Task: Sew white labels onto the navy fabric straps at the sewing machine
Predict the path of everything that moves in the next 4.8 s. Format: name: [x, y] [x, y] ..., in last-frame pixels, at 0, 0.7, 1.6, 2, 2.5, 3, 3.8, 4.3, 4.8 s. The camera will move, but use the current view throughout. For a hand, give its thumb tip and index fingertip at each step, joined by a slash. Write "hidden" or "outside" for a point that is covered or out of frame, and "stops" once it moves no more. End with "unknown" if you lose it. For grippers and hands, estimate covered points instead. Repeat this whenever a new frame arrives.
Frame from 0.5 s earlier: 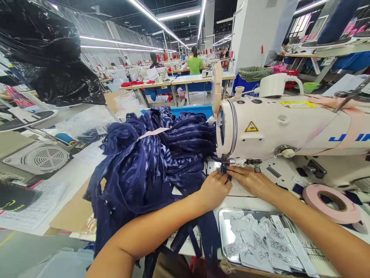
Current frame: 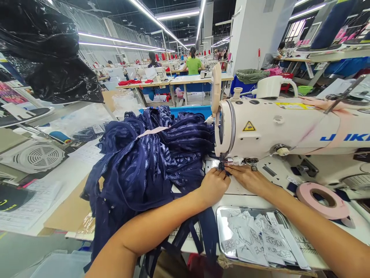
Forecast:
navy fabric strap: [206, 219] [202, 217] [203, 212] [201, 210] [202, 211] [199, 206] [200, 198] [201, 197] [203, 195]
left hand: [226, 181]/[225, 180] [217, 178]/[220, 174] [215, 181]/[221, 176] [214, 181]/[222, 174] [214, 181]/[221, 173] [214, 176]/[220, 169] [213, 168]/[215, 163] [215, 167]/[216, 163] [216, 165]/[216, 163]
right hand: [235, 173]/[223, 170] [234, 172]/[225, 167] [231, 177]/[222, 175] [232, 178]/[223, 176] [232, 178]/[223, 174] [230, 177]/[223, 170] [239, 182]/[234, 179] [233, 182]/[231, 179] [229, 182]/[229, 179]

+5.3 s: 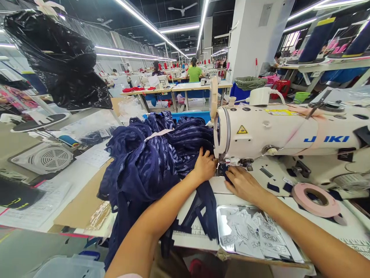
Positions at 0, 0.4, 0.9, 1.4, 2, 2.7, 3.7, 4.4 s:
navy fabric strap: hidden [205, 198] [210, 217] [214, 191] [233, 185] [230, 182] [225, 199] [222, 195]
small navy fabric scrap: [224, 173] [227, 170] [235, 169] stops
left hand: [216, 165]/[216, 163] [203, 177]/[204, 179] [205, 208]/[214, 203] [213, 192]/[212, 193] [236, 196]/[235, 194] [237, 182]/[234, 185] [240, 195]/[234, 202] [237, 194]/[231, 192]
right hand: [227, 179]/[227, 177] [236, 174]/[231, 169] [246, 183]/[239, 178] [243, 200]/[235, 191] [243, 183]/[239, 180] [278, 229]/[277, 229] [233, 188]/[225, 187] [232, 183]/[237, 192]

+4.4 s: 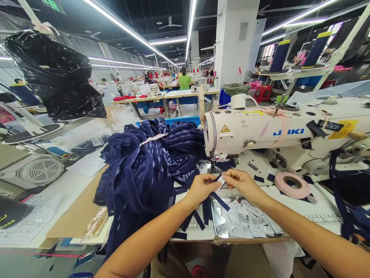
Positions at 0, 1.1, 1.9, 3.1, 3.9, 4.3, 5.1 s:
navy fabric strap: [214, 188] [208, 195] [196, 203] [192, 210] [191, 208] [191, 205] [191, 205]
small navy fabric scrap: [224, 165] [224, 165] [224, 165] [217, 169] [224, 165] stops
rectangular navy fabric piece: hidden hidden hidden hidden [223, 176] [235, 172] [238, 172]
left hand: [226, 184]/[222, 185] [220, 182]/[215, 185] [214, 179]/[211, 181] [208, 182]/[205, 185] [209, 181]/[206, 185] stops
right hand: [221, 175]/[227, 184] [231, 174]/[229, 174] unknown

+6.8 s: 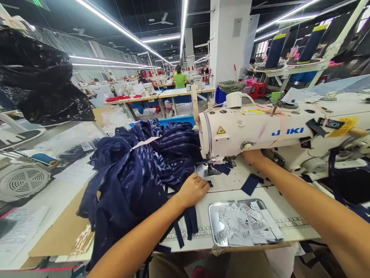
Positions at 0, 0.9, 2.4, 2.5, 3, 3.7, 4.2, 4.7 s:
navy fabric strap: [190, 215] [188, 219] [190, 218] [191, 218] [191, 219] [199, 212] [202, 214] [202, 216]
narrow navy fabric piece: hidden [220, 180] [221, 169] [221, 169] [221, 169] [215, 171] hidden hidden
left hand: [206, 185]/[203, 189] [205, 187]/[202, 190] [206, 184]/[204, 189] [206, 184]/[204, 188] [206, 185]/[204, 187] [209, 189]/[209, 188] [215, 183]/[214, 184] [216, 182]/[215, 181]
right hand: [236, 146]/[229, 146] [233, 178]/[222, 176] [212, 177]/[215, 183] [212, 177]/[216, 184] [212, 179]/[211, 184] [222, 178]/[212, 178] [222, 175]/[211, 175] [222, 173]/[212, 173]

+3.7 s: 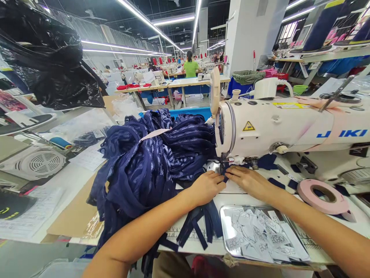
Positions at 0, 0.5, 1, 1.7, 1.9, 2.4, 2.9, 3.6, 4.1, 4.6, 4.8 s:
navy fabric strap: [209, 212] [212, 216] [213, 217] [211, 215] [210, 215] [204, 197] stops
left hand: [221, 188]/[220, 188] [228, 183]/[226, 184] [229, 182]/[228, 181] [228, 180]/[227, 181] [228, 181]/[226, 182] [204, 166]/[210, 168] [213, 128]/[217, 120] [215, 121]/[217, 125] [210, 128]/[207, 131] [216, 122]/[213, 123] [219, 122]/[213, 122]
right hand: [236, 178]/[224, 176] [236, 175]/[223, 173] [236, 172]/[224, 171] [237, 172]/[224, 169] [237, 172]/[225, 169] [233, 174]/[223, 170] [232, 175]/[222, 171] [232, 175]/[220, 171] [233, 176]/[222, 171] stops

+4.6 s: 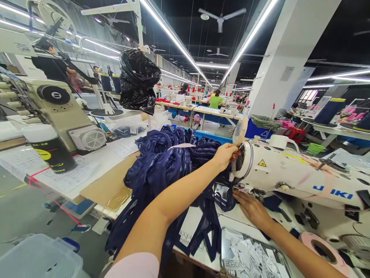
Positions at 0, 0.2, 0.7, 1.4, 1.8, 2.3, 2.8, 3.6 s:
left hand: [238, 151]/[236, 150] [241, 151]/[236, 150] [238, 154]/[240, 153] [239, 153]/[239, 153] [239, 154]/[238, 152] [240, 150]/[237, 151] [250, 149]/[244, 150] [246, 146]/[241, 146]
right hand: [240, 203]/[231, 196] [240, 203]/[231, 196] [241, 203]/[231, 196] [242, 203]/[231, 196] [242, 202]/[231, 195] [243, 201]/[233, 193] [272, 192]/[262, 191] outside

